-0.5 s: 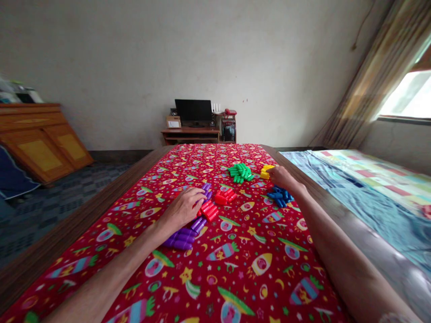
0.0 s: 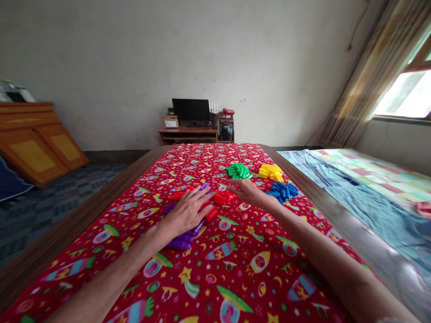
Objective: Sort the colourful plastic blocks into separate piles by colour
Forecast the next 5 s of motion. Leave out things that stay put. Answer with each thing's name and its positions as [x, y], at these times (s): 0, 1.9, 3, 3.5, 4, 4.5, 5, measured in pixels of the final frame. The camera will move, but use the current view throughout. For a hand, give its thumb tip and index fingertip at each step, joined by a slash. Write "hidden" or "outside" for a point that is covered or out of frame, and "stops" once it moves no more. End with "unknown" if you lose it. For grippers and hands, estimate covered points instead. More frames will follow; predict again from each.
red plastic block: [220, 199] [220, 199] [220, 199] [220, 199] [220, 199] [210, 201] hidden
red plastic block: [210, 214] [197, 222] [206, 200] [206, 197] [242, 195] [243, 195] hidden
left hand: [208, 206]/[213, 196] [204, 210]/[204, 205] [212, 204]/[211, 188] [210, 204]/[209, 183] [206, 206]/[212, 201] [184, 199]/[186, 192] [185, 193]/[184, 190]
right hand: [231, 187]/[230, 189] [226, 199]/[222, 202] [209, 219]/[203, 194] [212, 200]/[211, 199] [247, 188]/[247, 192] [218, 210]/[205, 204] unknown

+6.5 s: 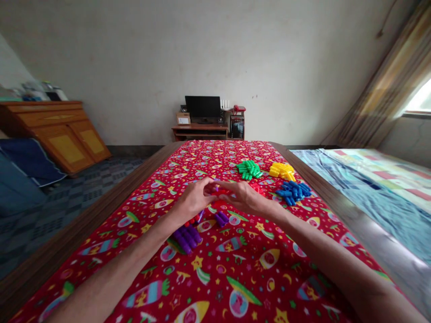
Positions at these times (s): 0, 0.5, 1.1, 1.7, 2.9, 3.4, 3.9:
red plastic block: [220, 190] [252, 192] hidden hidden hidden hidden hidden
red plastic block: [191, 221] [189, 217] [204, 195] [240, 188] hidden hidden hidden
red plastic block: [202, 184] [202, 184] hidden hidden [197, 188] [246, 192] [255, 204]
left hand: [219, 196]/[217, 188] [190, 210]/[197, 202] [206, 198]/[208, 194] [226, 197]/[223, 186] [203, 191]/[202, 181] [225, 195]/[225, 188] [200, 187]/[204, 181]
right hand: [226, 194]/[215, 187] [266, 178]/[265, 182] [263, 181]/[262, 186] [241, 182]/[240, 187] [248, 176]/[246, 182] [250, 191]/[246, 196] [257, 186]/[256, 191]

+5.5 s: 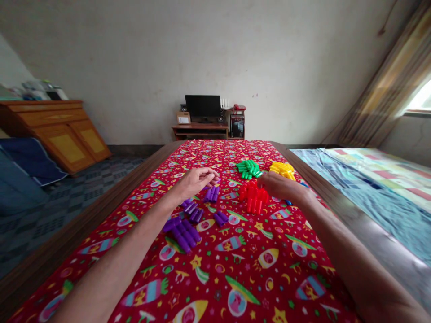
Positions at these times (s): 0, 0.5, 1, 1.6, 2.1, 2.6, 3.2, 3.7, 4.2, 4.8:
purple plastic block: [221, 218] [221, 218] [243, 213] [269, 222] [292, 230] [292, 230] [292, 230] hidden hidden hidden
purple plastic block: [212, 194] [212, 194] [212, 194] [216, 203] [216, 222] [251, 221] [288, 221] hidden hidden hidden
purple plastic block: hidden hidden hidden hidden hidden [216, 223] [227, 223] [289, 223] [289, 228] hidden
purple plastic block: [197, 214] [197, 214] [197, 214] [197, 214] hidden hidden hidden [196, 214] [204, 213] [277, 214]
left hand: [219, 176]/[219, 180] [207, 181]/[209, 174] [204, 195]/[216, 192] [221, 198]/[219, 193] [216, 218]/[214, 217] [217, 221]/[217, 218] [219, 224]/[220, 219] [198, 217]/[201, 209] [200, 216]/[204, 211] [204, 214]/[204, 215]
right hand: [266, 187]/[259, 193] [227, 207]/[227, 209] [246, 215]/[231, 214] [264, 217]/[258, 213] [231, 229]/[232, 231] unknown

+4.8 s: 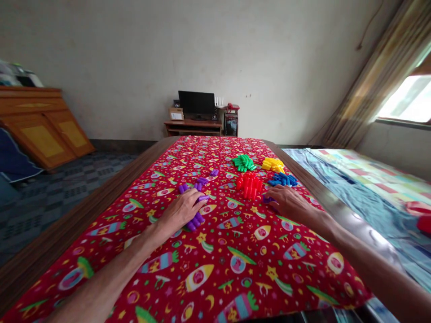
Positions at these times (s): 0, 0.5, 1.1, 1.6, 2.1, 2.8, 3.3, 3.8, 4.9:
purple plastic block: [201, 199] [217, 208] [277, 205] hidden hidden hidden hidden hidden hidden
purple plastic block: [195, 222] [195, 219] [195, 217] [198, 210] [196, 209] [284, 209] hidden hidden hidden
purple plastic block: hidden hidden hidden hidden hidden [199, 205] [213, 210] [239, 203] hidden
purple plastic block: [177, 207] [177, 207] [177, 207] [177, 207] [177, 207] [177, 207] [177, 207] hidden [215, 212]
left hand: [205, 200]/[204, 202] [219, 207]/[211, 204] [195, 227]/[203, 212] [205, 206]/[203, 203] [192, 217]/[196, 206] [205, 210]/[204, 200] [217, 216]/[213, 198] [206, 205]/[206, 201] [222, 221]/[220, 200]
right hand: [269, 202]/[268, 204] [224, 218]/[219, 208] [283, 208]/[285, 212] [267, 203]/[271, 210] [205, 217]/[201, 210] [292, 217]/[295, 214] [242, 216]/[236, 211] [243, 203]/[242, 205] [223, 214]/[222, 214]

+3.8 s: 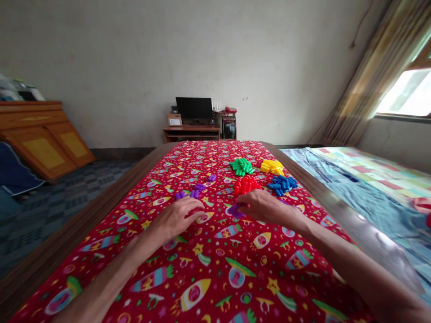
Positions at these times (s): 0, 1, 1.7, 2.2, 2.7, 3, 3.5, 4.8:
purple plastic block: hidden [212, 221] [276, 202] hidden hidden hidden hidden hidden
purple plastic block: [181, 196] [181, 196] [184, 199] [234, 205] [277, 199] hidden hidden hidden
purple plastic block: [200, 188] [200, 188] [200, 188] [200, 188] [200, 188] [200, 188] [200, 188] [223, 208]
left hand: [203, 213]/[203, 209] [220, 230]/[217, 207] [185, 202]/[187, 195] [236, 202]/[228, 188] [202, 192]/[202, 186] [201, 195]/[203, 188] [203, 193]/[203, 188] [231, 214]/[229, 204]
right hand: [240, 209]/[240, 212] [220, 223]/[219, 223] [274, 190]/[280, 199] [240, 213]/[232, 205] [268, 193]/[281, 199] [275, 197]/[278, 199] [261, 194]/[262, 201] [279, 186]/[283, 190]

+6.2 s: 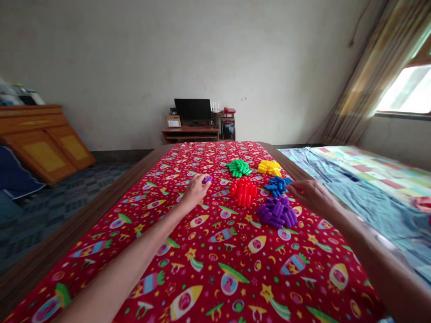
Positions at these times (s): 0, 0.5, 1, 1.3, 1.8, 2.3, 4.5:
purple plastic block: [207, 179] [224, 191] [261, 196] [261, 200] stops
left hand: [209, 183]/[212, 180] [225, 191]/[225, 190] [242, 207]/[242, 210] [242, 216]/[245, 220] [240, 218]/[246, 221] [240, 219]/[246, 223] [142, 193]/[138, 190]
right hand: [284, 188]/[295, 201] [275, 191]/[273, 194] [260, 197]/[262, 203] [263, 193]/[266, 199] [290, 197]/[285, 199] [290, 198]/[288, 198] [313, 168]/[302, 177]

